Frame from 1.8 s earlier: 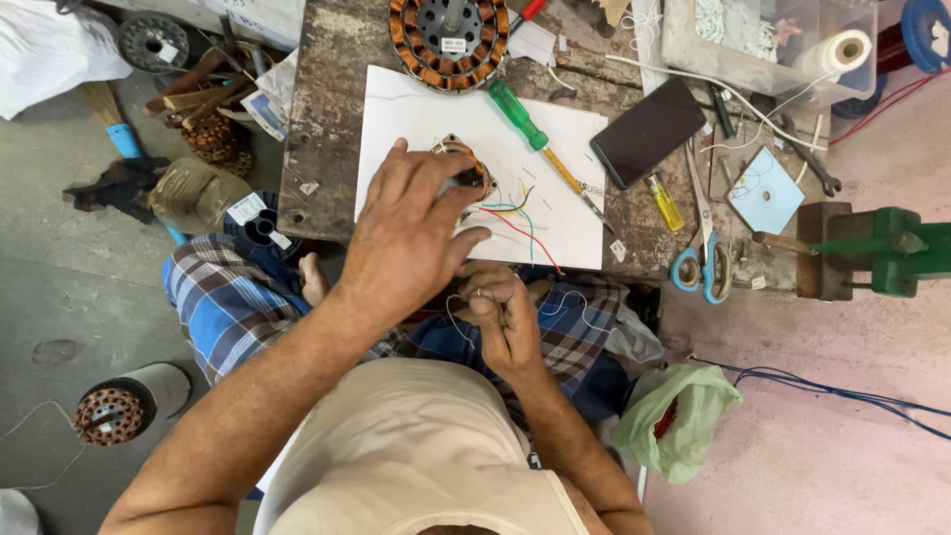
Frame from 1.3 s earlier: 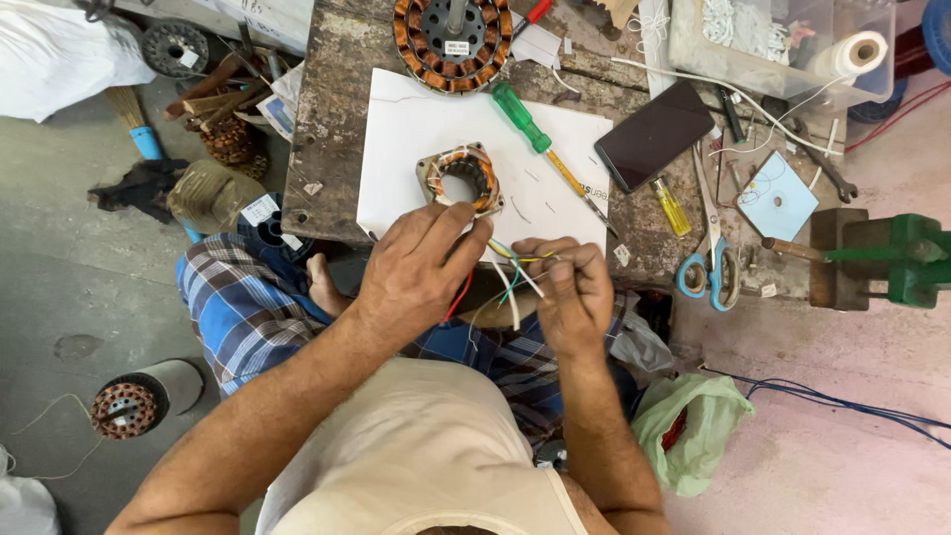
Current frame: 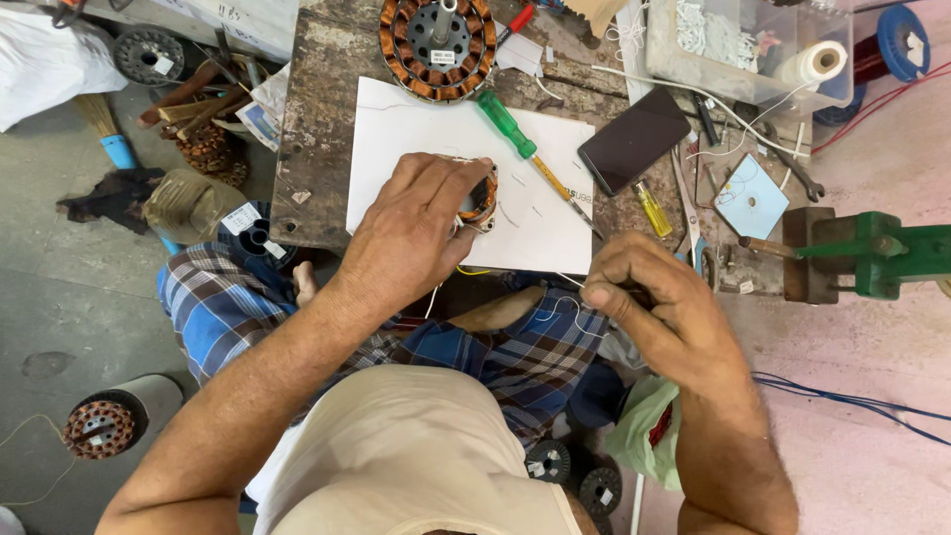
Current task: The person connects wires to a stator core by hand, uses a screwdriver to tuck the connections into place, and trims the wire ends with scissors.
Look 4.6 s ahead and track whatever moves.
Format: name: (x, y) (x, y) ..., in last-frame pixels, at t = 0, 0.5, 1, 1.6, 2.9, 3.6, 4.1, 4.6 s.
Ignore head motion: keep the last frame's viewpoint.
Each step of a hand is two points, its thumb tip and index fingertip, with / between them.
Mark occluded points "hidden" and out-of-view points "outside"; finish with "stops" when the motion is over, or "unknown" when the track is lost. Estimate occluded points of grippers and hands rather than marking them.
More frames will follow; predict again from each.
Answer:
small square stator with copper windings and lead wires: (464, 193) (466, 193) (467, 193) (466, 192) (468, 193) (464, 187) (466, 201) (475, 219)
white lacing thread: (568, 279) (564, 280) (566, 276) (567, 274) (561, 278) (678, 317) (697, 346) hidden
left hand: (465, 237)/(482, 161) (470, 245)/(484, 163) (477, 252)/(481, 158) (474, 248)/(451, 194) (477, 238)/(476, 221) (470, 232)/(474, 220) (467, 254)/(471, 242) (468, 288)/(471, 272)
right hand: (589, 296)/(596, 295) (594, 297)/(596, 298) (594, 292)/(596, 292) (595, 293)/(595, 290) (588, 300)/(592, 296) (764, 401)/(775, 387) (704, 419)/(726, 408) unknown

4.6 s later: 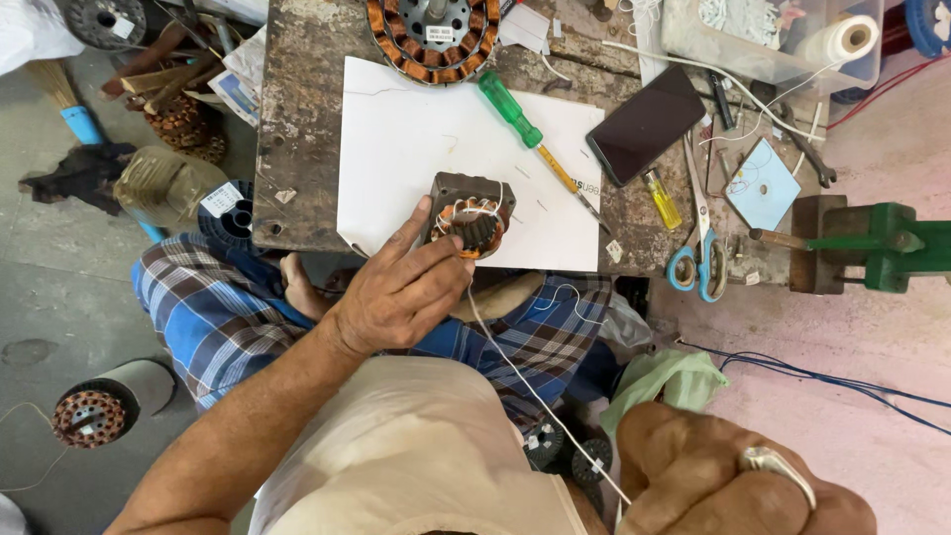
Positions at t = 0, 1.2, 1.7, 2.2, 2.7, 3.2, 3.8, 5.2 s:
small square stator with copper windings and lead wires: (470, 217) (470, 217) (470, 210) (464, 188) (465, 191) stops
white lacing thread: hidden (510, 248) (488, 248) (456, 254) (449, 248) (500, 318) (483, 216) (521, 299)
left hand: (463, 292)/(466, 275) (466, 286)/(467, 270) (464, 281)/(464, 269) (477, 236)/(475, 223) (484, 230)/(473, 219) (493, 220)/(483, 214) (482, 201)/(487, 165) (471, 245)/(473, 190)

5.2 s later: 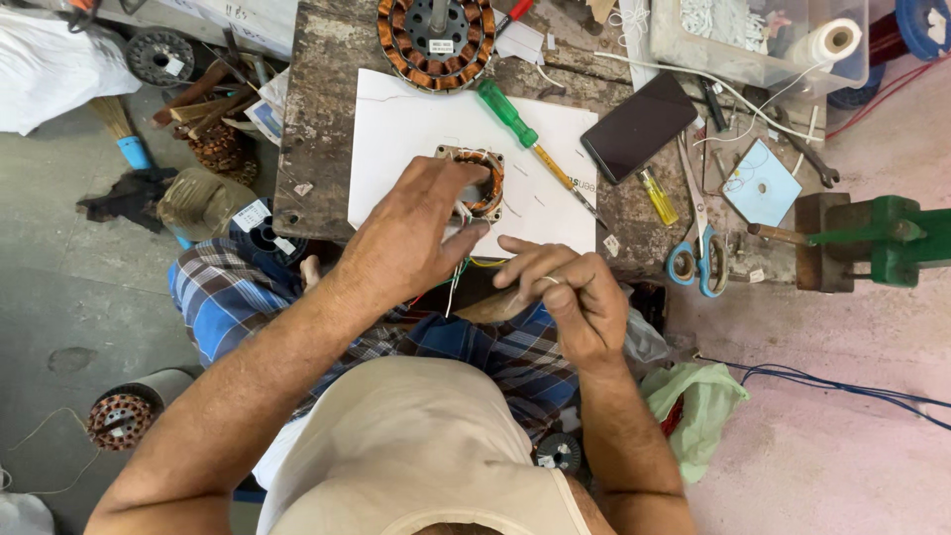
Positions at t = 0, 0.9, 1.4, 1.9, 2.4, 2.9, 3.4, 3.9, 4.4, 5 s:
white lacing thread: (520, 270) (477, 214) (627, 337) (731, 355) (539, 351) (524, 251) (510, 242) (509, 241) (506, 240) (450, 252)
left hand: (477, 229)/(476, 175) (471, 220)/(472, 204) (474, 213)/(477, 215) (475, 220)/(481, 216) (476, 216)/(479, 221) (476, 232)/(482, 223) (478, 243)/(485, 232) (474, 246)/(484, 230) (472, 245)/(482, 231) (475, 240)/(474, 223)
right hand: (550, 291)/(543, 289) (469, 207)/(484, 207) (736, 450)/(715, 449) (717, 456)/(713, 442) (678, 474)/(660, 457) (603, 182)/(597, 173) (546, 164)/(526, 151) (549, 171)/(517, 151) (544, 170)/(518, 152) (528, 358)/(496, 339)

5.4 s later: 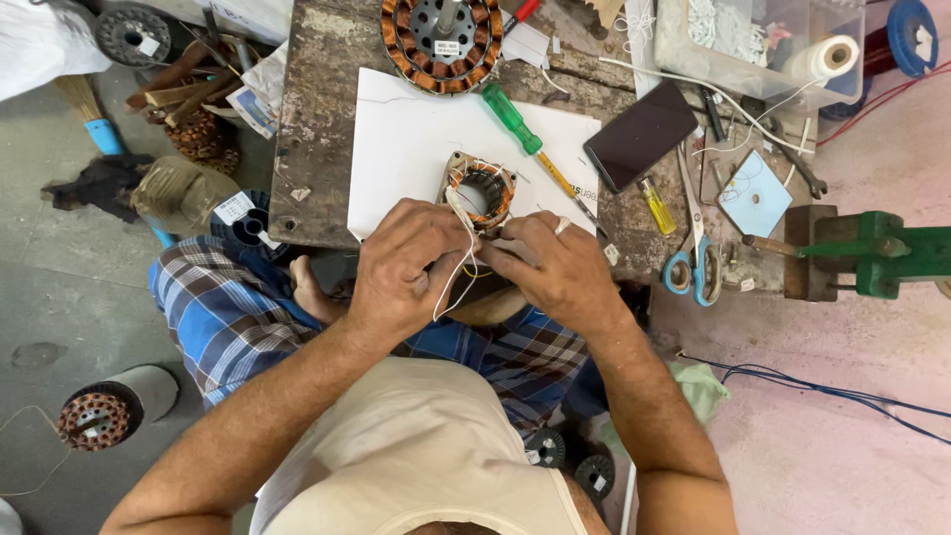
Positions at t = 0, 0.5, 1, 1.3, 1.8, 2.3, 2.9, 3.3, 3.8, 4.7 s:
white lacing thread: (458, 267) (511, 321) (485, 248) (492, 282) (496, 291) (503, 279) (569, 263) (605, 307) (737, 369) (539, 361)
left hand: (472, 247)/(468, 242) (473, 239)/(466, 236) (478, 205)/(475, 196) (481, 211)/(474, 192) (479, 238)/(477, 207) (482, 237)/(481, 212) (487, 238)/(490, 219) (485, 229)/(488, 231) (478, 239)/(479, 234) (473, 235)/(476, 224)
right hand: (507, 260)/(486, 248) (555, 429)/(542, 410) (483, 255)/(503, 243) (487, 294)/(498, 291) (556, 295)/(546, 304) (529, 317)/(533, 327) (588, 232)/(576, 236) (697, 375)/(695, 366) (763, 405)/(780, 394) outside

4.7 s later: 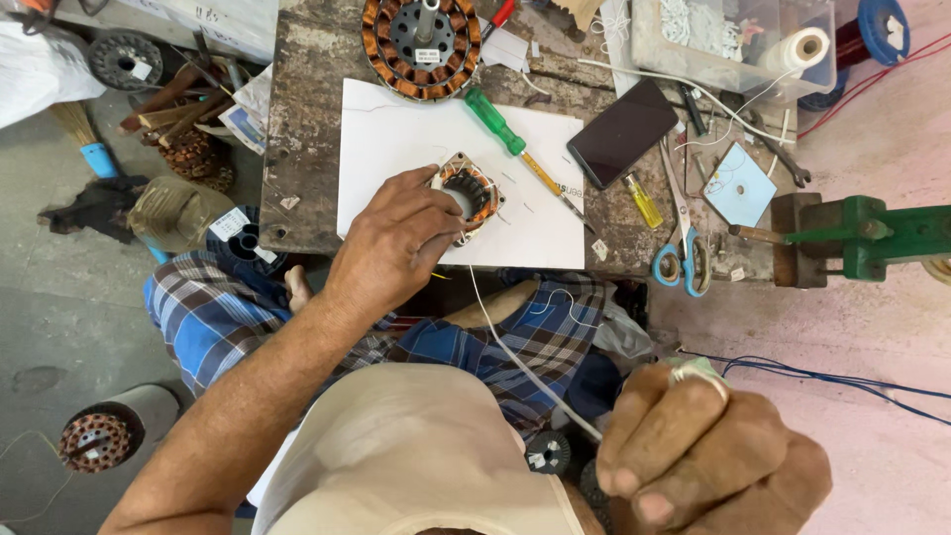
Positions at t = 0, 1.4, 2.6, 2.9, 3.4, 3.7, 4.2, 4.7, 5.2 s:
white lacing thread: (513, 358) (475, 258) (475, 299) (469, 273) (484, 279) (470, 313) (495, 236) (639, 338) (547, 389)
right hand: (701, 533)/(709, 526) (494, 263)/(474, 234) (496, 310)/(505, 283) (470, 285)/(481, 280) (509, 291)/(512, 301) (500, 297)/(514, 305) (507, 183)/(510, 188) (759, 431)/(764, 402) (673, 521)/(684, 491)

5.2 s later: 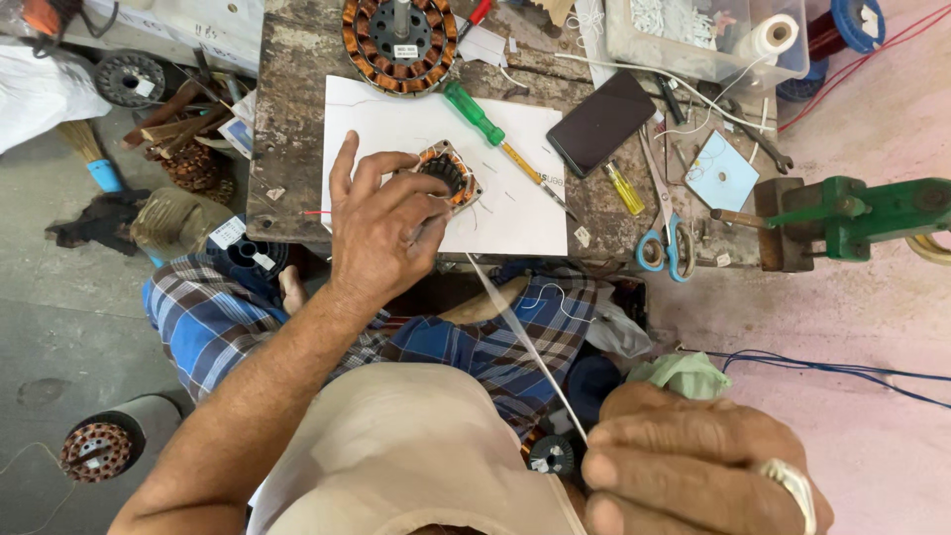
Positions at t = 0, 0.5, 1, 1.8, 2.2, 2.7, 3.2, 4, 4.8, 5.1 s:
small square stator with copper windings and lead wires: (441, 183) (439, 178) (451, 200) (445, 197) (439, 180) (439, 184) (443, 180) (437, 184) (440, 179) (436, 176)
white lacing thread: (523, 339) (506, 305) (480, 221) (474, 225) (437, 225) (468, 272) (447, 274) (457, 287) (459, 196) (479, 208)
left hand: (443, 217)/(442, 217) (445, 221)/(439, 210) (443, 255)/(447, 242) (439, 252)/(446, 237) (436, 219)/(430, 208) (439, 220)/(434, 209) (445, 218)/(433, 206) (447, 221)/(438, 206) (450, 229)/(444, 205) (443, 212)/(442, 201)
right hand: (643, 451)/(653, 424) (647, 475)/(637, 457) (516, 230)/(493, 206) (471, 259)/(455, 228) (493, 262)/(483, 249) (487, 329)/(489, 321) (449, 255)/(466, 235) (487, 263)/(488, 271) (502, 150)/(501, 155) (504, 219)/(502, 219)

